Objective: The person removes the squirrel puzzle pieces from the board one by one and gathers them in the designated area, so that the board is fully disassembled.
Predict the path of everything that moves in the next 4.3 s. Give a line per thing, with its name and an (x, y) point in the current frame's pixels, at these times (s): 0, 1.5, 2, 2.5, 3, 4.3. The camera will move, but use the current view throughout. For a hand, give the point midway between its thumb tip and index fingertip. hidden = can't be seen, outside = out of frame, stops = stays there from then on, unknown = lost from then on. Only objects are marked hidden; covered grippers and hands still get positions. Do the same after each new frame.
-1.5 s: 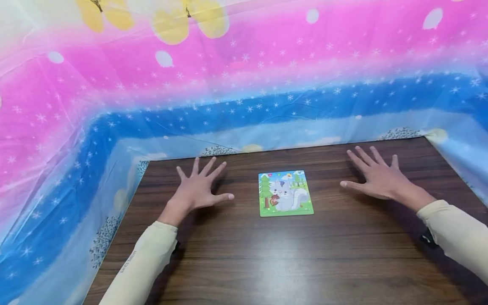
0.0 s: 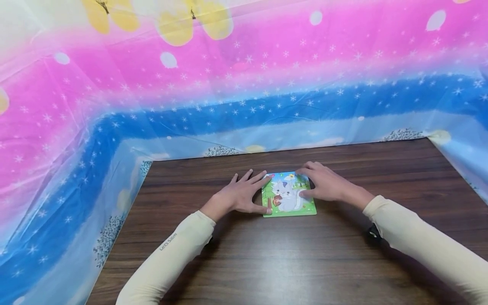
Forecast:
corner puzzle piece with tree and sky: (301, 180) (301, 178) (299, 178) (321, 174) (342, 172) (362, 176)
right hand: (290, 182) (290, 179) (291, 177) (312, 172) (332, 171) (291, 173)

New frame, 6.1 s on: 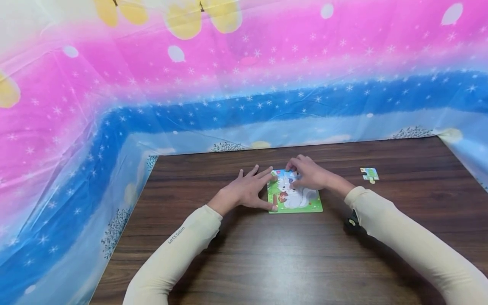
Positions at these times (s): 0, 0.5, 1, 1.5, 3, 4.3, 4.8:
blue edge puzzle piece with squirrel ear: (291, 176) (291, 175) (290, 176) (291, 175) (347, 173) stops
right hand: (282, 178) (284, 176) (283, 176) (282, 177) (337, 172) (271, 178) (271, 179)

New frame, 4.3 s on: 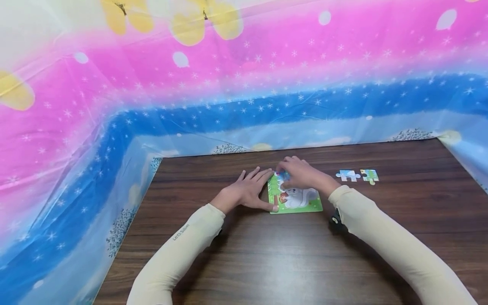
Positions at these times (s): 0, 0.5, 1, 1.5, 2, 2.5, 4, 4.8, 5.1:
corner puzzle piece with green treetop: (277, 179) (277, 178) (277, 178) (277, 178) (300, 172) (326, 176) hidden hidden hidden
right hand: (272, 179) (272, 180) (272, 179) (274, 178) (294, 172) (320, 175) (300, 185) stops

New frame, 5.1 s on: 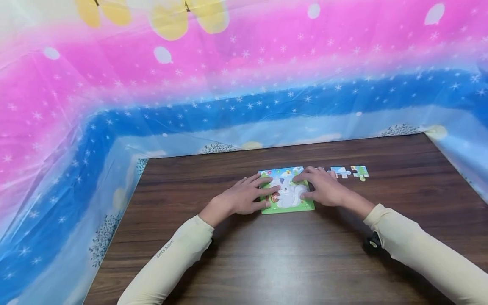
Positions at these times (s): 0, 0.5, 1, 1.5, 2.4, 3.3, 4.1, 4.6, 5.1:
white and green puzzle piece with squirrel tail: (300, 187) (300, 187) (300, 187) (298, 187) (356, 186) (365, 191) stops
right hand: (289, 186) (290, 185) (290, 187) (290, 186) (346, 185) (338, 182) (277, 188) stops

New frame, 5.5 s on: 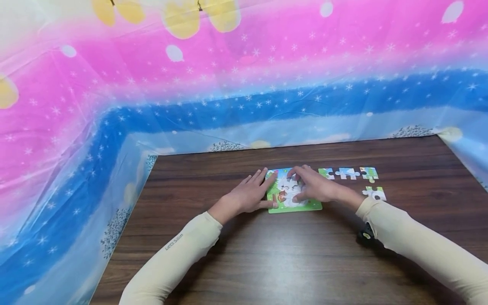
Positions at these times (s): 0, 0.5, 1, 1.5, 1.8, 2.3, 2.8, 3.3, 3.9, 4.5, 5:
white puzzle piece with squirrel face: (293, 187) (292, 186) (299, 185) (346, 193) (350, 194) (353, 192) stops
right hand: (283, 186) (285, 184) (293, 181) (336, 189) (340, 191) (342, 188) (317, 185) (281, 188) (274, 190) (276, 187) (277, 185)

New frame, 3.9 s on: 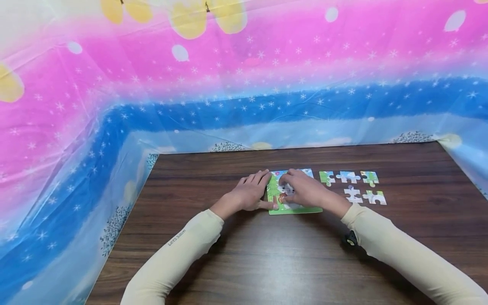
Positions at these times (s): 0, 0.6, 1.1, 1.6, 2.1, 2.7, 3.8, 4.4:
green and white puzzle piece with acorn top: (277, 191) (277, 191) (278, 189) (286, 187) (326, 189) (331, 195) hidden hidden
right hand: (275, 191) (276, 189) (278, 187) (286, 182) (323, 186) (325, 190) (298, 198) (297, 198)

